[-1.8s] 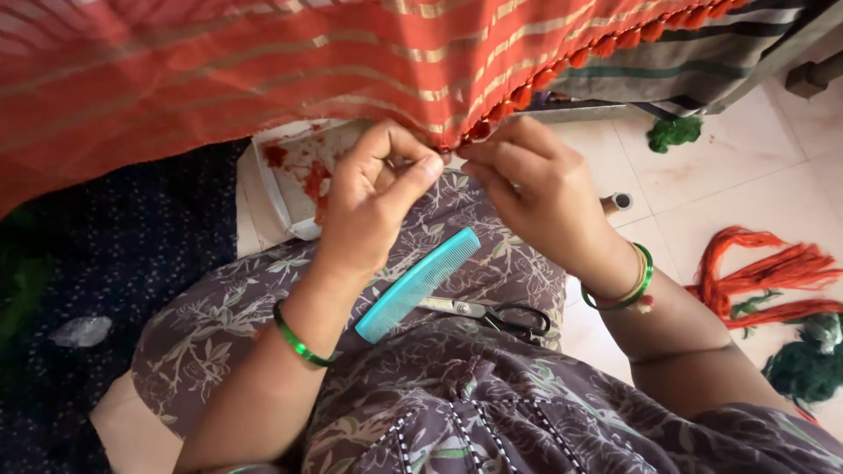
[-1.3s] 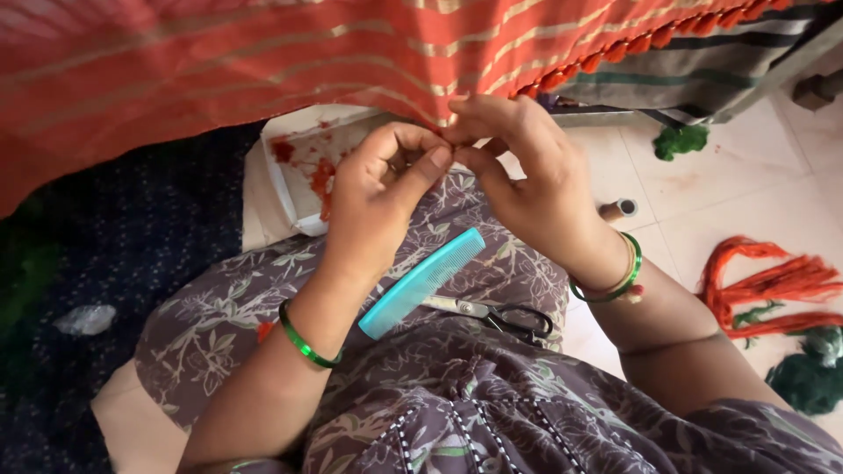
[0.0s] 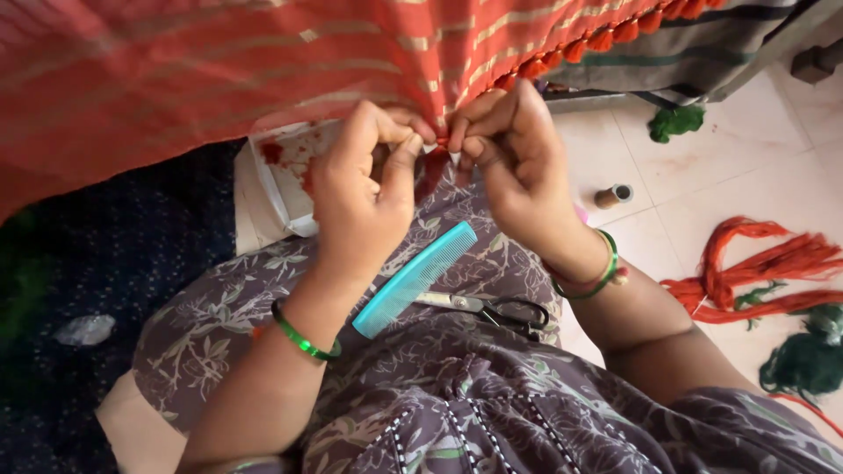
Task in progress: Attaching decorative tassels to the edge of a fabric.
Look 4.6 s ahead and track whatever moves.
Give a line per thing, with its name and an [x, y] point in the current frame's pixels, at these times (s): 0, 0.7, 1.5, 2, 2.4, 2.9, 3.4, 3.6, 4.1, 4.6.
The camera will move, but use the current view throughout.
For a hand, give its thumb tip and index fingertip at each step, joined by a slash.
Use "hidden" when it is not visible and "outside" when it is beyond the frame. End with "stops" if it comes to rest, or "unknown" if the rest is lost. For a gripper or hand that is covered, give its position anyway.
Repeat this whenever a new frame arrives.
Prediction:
black-handled metal scissors: [479, 307] [483, 312] [607, 143] [586, 126] [580, 132] [543, 216] [523, 199] [527, 197] [588, 129] [508, 101]
red gold-striped fabric with tassels: [356, 55] [353, 45] [317, 55] [298, 51] [307, 52] [299, 49] [298, 45] [297, 42] [317, 33] [314, 24]
small red thread bundle with needle: [432, 171] [421, 128] hidden hidden hidden hidden hidden hidden [393, 136] [403, 127]
thin gold thread: hidden [427, 126] [394, 129] [380, 135] [388, 137] [385, 131] [383, 128] [386, 128] hidden hidden
left hand: [415, 136]/[404, 144] [419, 147]/[416, 149] [371, 134]/[370, 135] [353, 138]/[354, 143] [361, 141]/[362, 145] [369, 143]/[365, 145] [370, 140]/[364, 148] [374, 136]/[368, 141] [401, 84]/[398, 100] [402, 100]/[418, 100]
right hand: [474, 142]/[482, 134] [529, 321]/[514, 304] [617, 203]/[655, 185] [625, 179]/[664, 147] [615, 183]/[646, 152] [601, 282]/[598, 255] [593, 256]/[592, 249] [582, 262]/[592, 249] [625, 204]/[641, 163] [563, 170]/[606, 113]

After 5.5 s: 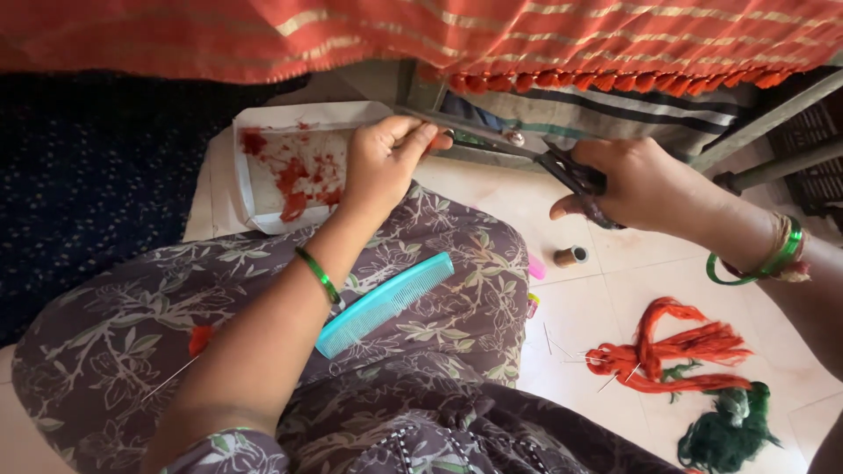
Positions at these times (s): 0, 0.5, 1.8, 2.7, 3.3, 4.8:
black-handled metal scissors: [524, 145] [460, 326] [449, 343] stops
red gold-striped fabric with tassels: [369, 29] [369, 29] [369, 29] [369, 29] [398, 63] [375, 53]
small red thread bundle with needle: [435, 142] [356, 299] [617, 185] [645, 266] [487, 243] [488, 152]
left hand: [430, 128]/[438, 130] [353, 306]/[370, 310] [292, 198]/[286, 215] [433, 141]/[427, 97] [428, 115]/[431, 101] [452, 146]/[456, 135]
right hand: [556, 217]/[586, 180] [511, 356]/[500, 326] [544, 163]/[551, 145] [714, 200]/[684, 210] [482, 172]/[481, 164] [506, 168]/[518, 152]

